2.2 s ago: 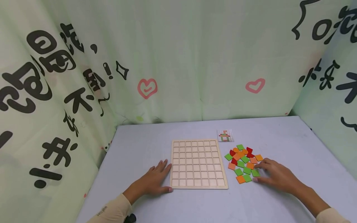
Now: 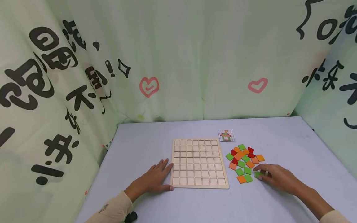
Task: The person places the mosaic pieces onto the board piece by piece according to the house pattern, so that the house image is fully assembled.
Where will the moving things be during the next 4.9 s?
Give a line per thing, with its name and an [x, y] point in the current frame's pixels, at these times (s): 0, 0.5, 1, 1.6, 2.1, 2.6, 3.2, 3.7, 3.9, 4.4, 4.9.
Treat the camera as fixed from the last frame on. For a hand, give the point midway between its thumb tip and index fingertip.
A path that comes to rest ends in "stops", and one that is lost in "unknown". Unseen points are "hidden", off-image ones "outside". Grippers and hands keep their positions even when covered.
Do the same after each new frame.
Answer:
green square mosaic tile: [258, 175] [255, 173] [244, 171] [225, 171] [208, 174] [199, 172] [189, 178] [185, 180] stops
right hand: [259, 175] [254, 172] [246, 171] [228, 169] [212, 173] [202, 172] [193, 176] [190, 179] stops

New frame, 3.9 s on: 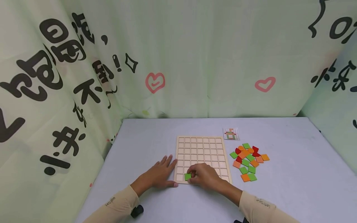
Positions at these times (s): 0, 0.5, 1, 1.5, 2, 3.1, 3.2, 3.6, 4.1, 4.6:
right hand: [193, 176] [192, 176] [191, 176] [198, 171] [217, 171] [253, 176] [253, 177] [253, 178] [256, 179] [252, 178]

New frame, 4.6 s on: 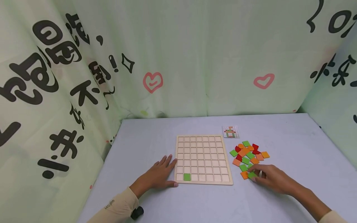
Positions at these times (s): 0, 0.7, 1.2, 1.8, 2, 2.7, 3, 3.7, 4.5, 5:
green square mosaic tile: [252, 175] [245, 174] [240, 174] [226, 170] [220, 170] [208, 168] [204, 169] [195, 168] [188, 169] [187, 170]
right hand: [253, 176] [246, 175] [242, 175] [230, 170] [224, 170] [212, 168] [208, 168] [199, 168] [193, 169] [192, 168]

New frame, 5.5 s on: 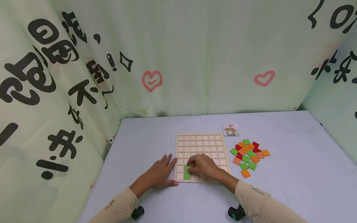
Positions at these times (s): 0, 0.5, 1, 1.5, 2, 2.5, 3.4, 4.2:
green square mosaic tile: [252, 166] [252, 166] [252, 166] [252, 166] [252, 166] [252, 166] [251, 163] [242, 159]
right hand: [192, 167] [193, 167] [209, 163] [240, 161] [254, 163] [254, 164] [251, 163] [242, 159]

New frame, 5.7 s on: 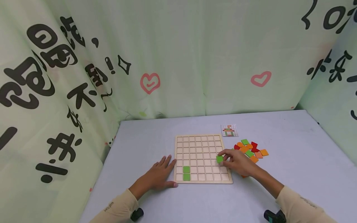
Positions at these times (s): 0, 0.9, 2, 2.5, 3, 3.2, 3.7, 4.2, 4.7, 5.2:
green square mosaic tile: [220, 159] [202, 159] [188, 162] stops
right hand: [223, 158] [206, 159] [193, 161] [191, 161] [191, 161] [191, 161] [191, 161] [193, 160] [209, 159] [230, 164]

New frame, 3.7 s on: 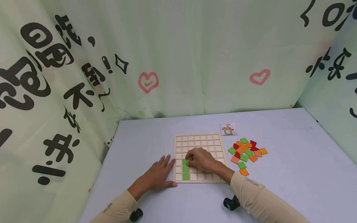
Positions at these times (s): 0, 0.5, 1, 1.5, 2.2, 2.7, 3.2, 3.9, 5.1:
orange square mosaic tile: [244, 172] [244, 172] hidden hidden [243, 171] [243, 171] [243, 172] [243, 172] [228, 168]
right hand: [191, 160] [192, 160] [209, 158] [229, 163] [244, 171] [245, 171] [244, 171] [241, 172] [231, 167]

